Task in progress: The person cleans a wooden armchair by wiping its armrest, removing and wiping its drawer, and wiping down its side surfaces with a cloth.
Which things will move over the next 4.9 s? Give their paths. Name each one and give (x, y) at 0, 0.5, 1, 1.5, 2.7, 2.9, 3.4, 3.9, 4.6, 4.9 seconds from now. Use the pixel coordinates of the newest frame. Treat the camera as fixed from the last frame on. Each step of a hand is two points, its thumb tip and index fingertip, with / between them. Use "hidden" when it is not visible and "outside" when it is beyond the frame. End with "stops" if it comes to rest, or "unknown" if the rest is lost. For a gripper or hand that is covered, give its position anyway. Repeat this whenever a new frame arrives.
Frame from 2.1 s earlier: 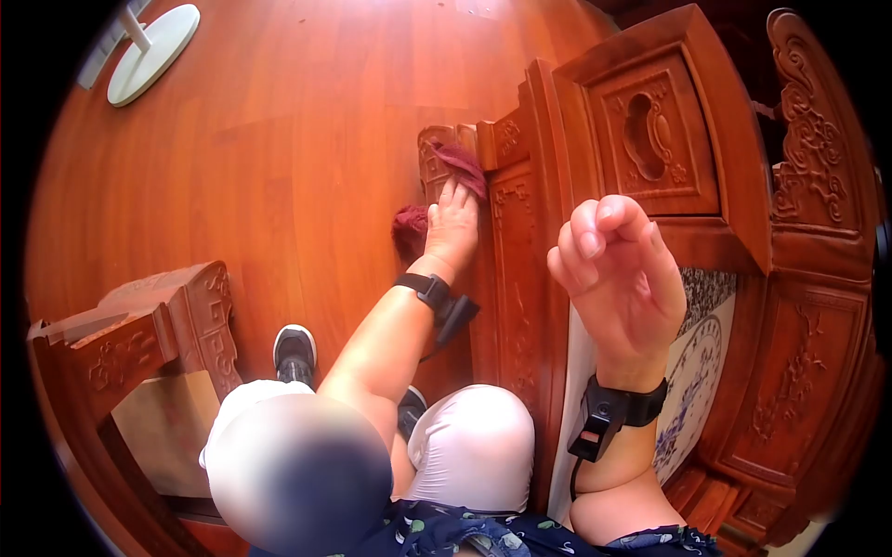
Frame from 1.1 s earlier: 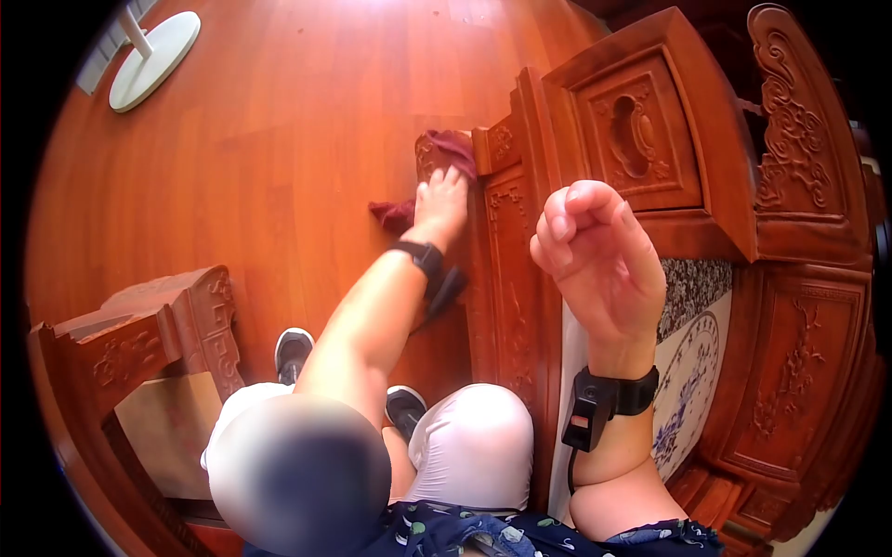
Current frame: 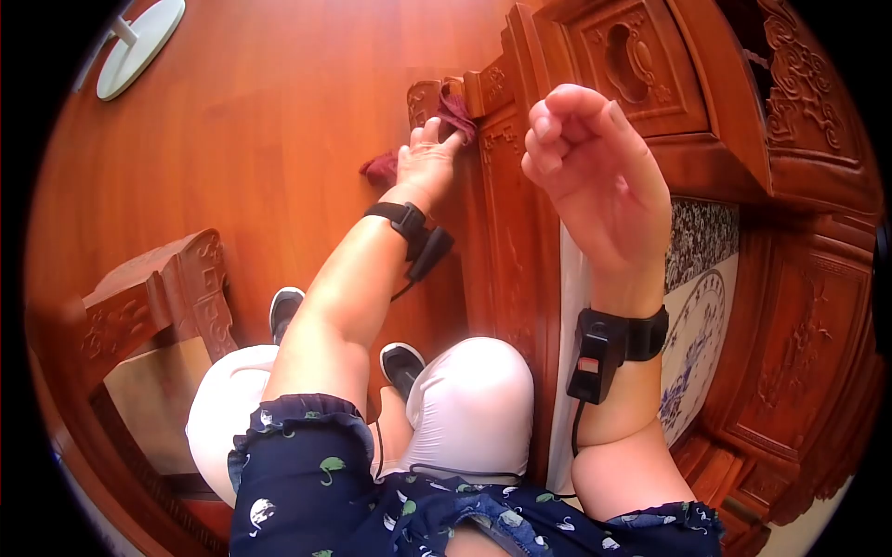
dark red cloth: (449, 121) (458, 186) (442, 116) (464, 247) (466, 262) (468, 231) (399, 76) (399, 118) (428, 82) (427, 90)
left hand: (440, 161)/(462, 135) (436, 222)/(462, 202) (429, 160)/(451, 136) (437, 282)/(464, 274) (445, 288)/(468, 289) (439, 247)/(467, 248) (419, 80)/(408, 69) (412, 121)/(412, 112) (439, 87)/(436, 83) (436, 98)/(437, 89)
right hand: (620, 106)/(549, 99) (618, 108)/(556, 97) (617, 108)/(554, 100) (614, 109)/(555, 100) (602, 114)/(538, 102) (602, 114)/(546, 105) (609, 123)/(547, 113) (623, 121)/(554, 113) (612, 112)/(551, 106) (609, 109)/(551, 102)

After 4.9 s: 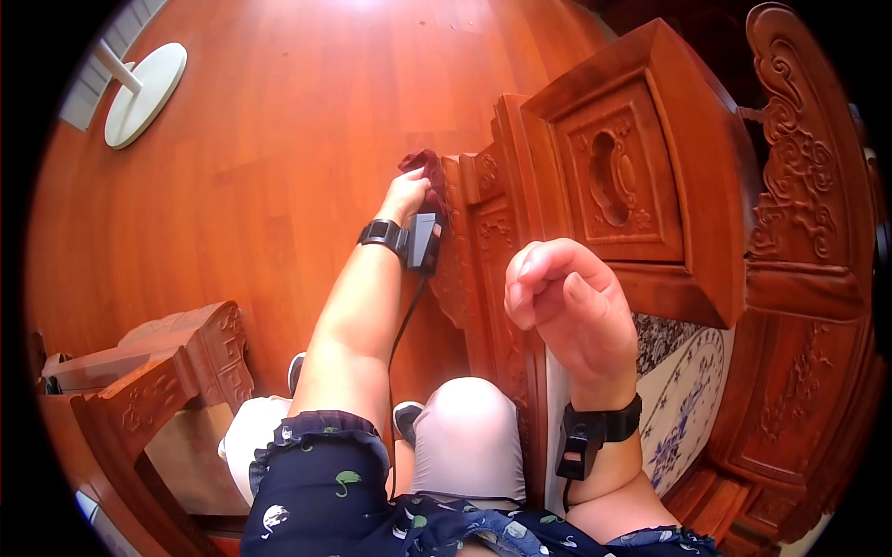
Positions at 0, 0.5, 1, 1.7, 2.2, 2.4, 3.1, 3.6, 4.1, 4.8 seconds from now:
dark red cloth: (425, 170) (422, 215) (417, 214) (419, 246) (440, 157) (448, 196) (442, 240) (451, 274) (426, 257) (411, 176)
left hand: (435, 180)/(436, 167) (431, 234)/(438, 215) (413, 203)/(420, 191) (452, 247)/(451, 233) (449, 160)/(446, 152) (458, 200)/(455, 191) (449, 232)/(444, 223) (464, 267)/(456, 260) (417, 238)/(427, 223) (414, 171)/(407, 165)
right hand: (576, 280)/(524, 271) (570, 278)/(521, 270) (568, 284)/(521, 272) (563, 285)/(515, 273) (565, 282)/(516, 273) (564, 282)/(512, 276) (563, 278)/(515, 268) (556, 277)/(506, 268) (559, 286)/(512, 274) (548, 279)/(503, 283)

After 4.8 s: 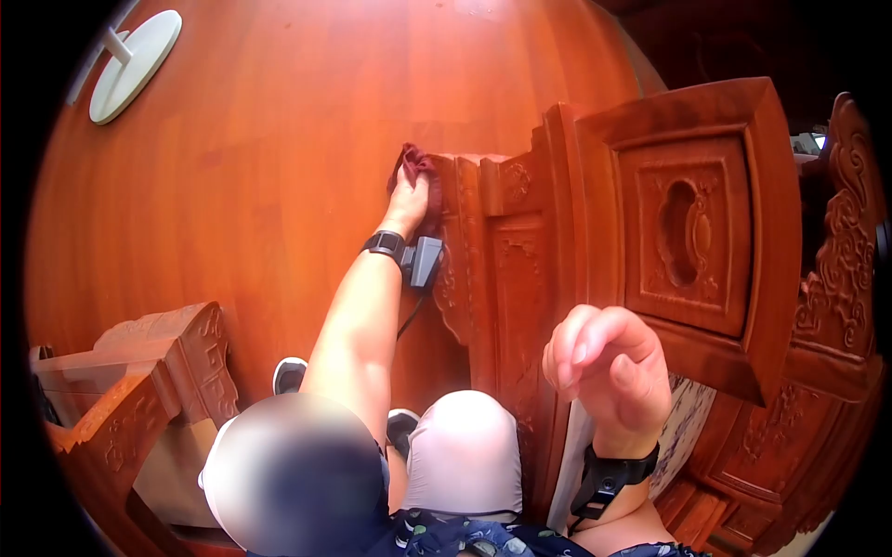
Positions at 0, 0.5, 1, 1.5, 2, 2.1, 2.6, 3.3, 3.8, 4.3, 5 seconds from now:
dark red cloth: (420, 173) (420, 162) (425, 173) (422, 181) (399, 224) (399, 218) (420, 199) (426, 188) (425, 188) (426, 186) (422, 203)
left hand: (424, 168)/(415, 160) (440, 181)/(429, 154) (443, 193)/(432, 164) (438, 191)/(424, 170) (400, 208)/(406, 208) (397, 206)/(404, 202) (420, 193)/(418, 175) (431, 196)/(425, 171) (420, 201)/(422, 172) (422, 199)/(425, 170) (427, 213)/(422, 199)
right hand: (633, 370)/(574, 360) (632, 370)/(570, 362) (623, 368)/(570, 363) (621, 367)/(568, 362) (619, 371)/(567, 364) (617, 373)/(565, 364) (612, 375)/(563, 365) (612, 375)/(562, 365) (608, 379)/(562, 367) stops

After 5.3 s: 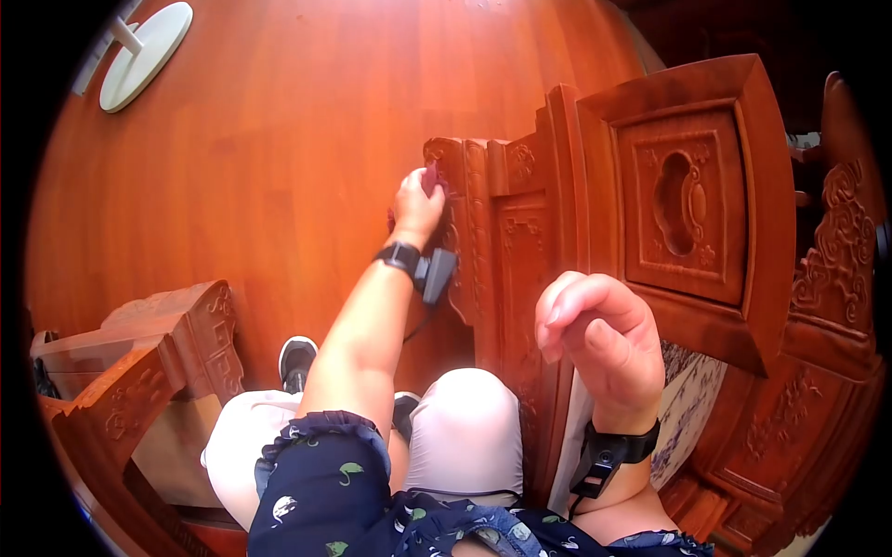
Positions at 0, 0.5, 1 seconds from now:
dark red cloth: (431, 182) (442, 230) (449, 150)
left hand: (439, 186)/(427, 168) (453, 231)/(442, 216) (461, 151)/(450, 141)

